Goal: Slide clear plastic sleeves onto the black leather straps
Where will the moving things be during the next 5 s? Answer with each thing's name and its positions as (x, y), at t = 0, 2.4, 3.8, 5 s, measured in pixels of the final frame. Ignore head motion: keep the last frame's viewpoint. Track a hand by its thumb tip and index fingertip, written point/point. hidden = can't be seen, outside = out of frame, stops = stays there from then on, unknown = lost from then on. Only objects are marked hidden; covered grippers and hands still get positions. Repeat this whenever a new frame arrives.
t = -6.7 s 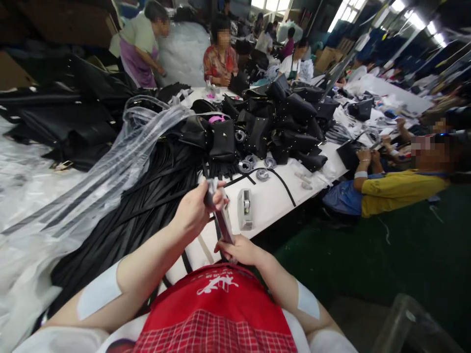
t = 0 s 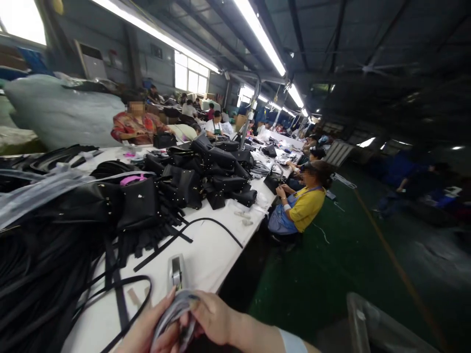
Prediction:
black strap in clear plastic sleeve: (175, 316) outside outside outside
tan paper strip: (135, 298) (135, 298) outside hidden
right hand: (187, 305)/(181, 319) outside outside unknown

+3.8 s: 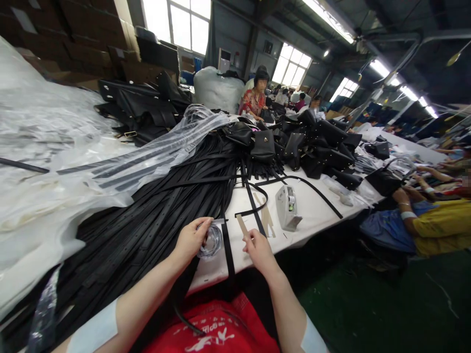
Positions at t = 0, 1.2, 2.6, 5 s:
black strap in clear plastic sleeve: (211, 240) (259, 241) (239, 289) (283, 261)
tan paper strip: (242, 227) hidden (252, 289) (285, 271)
left hand: (212, 219)/(214, 221) (253, 243)/(255, 235) (248, 288)/(244, 266) (268, 266)/(258, 251)

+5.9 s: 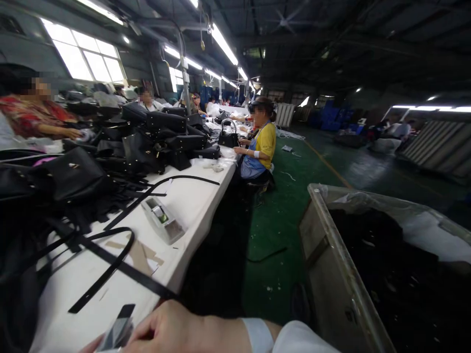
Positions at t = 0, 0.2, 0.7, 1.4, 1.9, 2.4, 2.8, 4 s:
black strap in clear plastic sleeve: (119, 329) (119, 337) (114, 343) outside (171, 245) (175, 215) (152, 214) (152, 214)
tan paper strip: outside outside outside outside (172, 255) hidden hidden hidden
right hand: outside outside outside outside (165, 256)/(171, 248) (175, 213)/(176, 214) outside outside

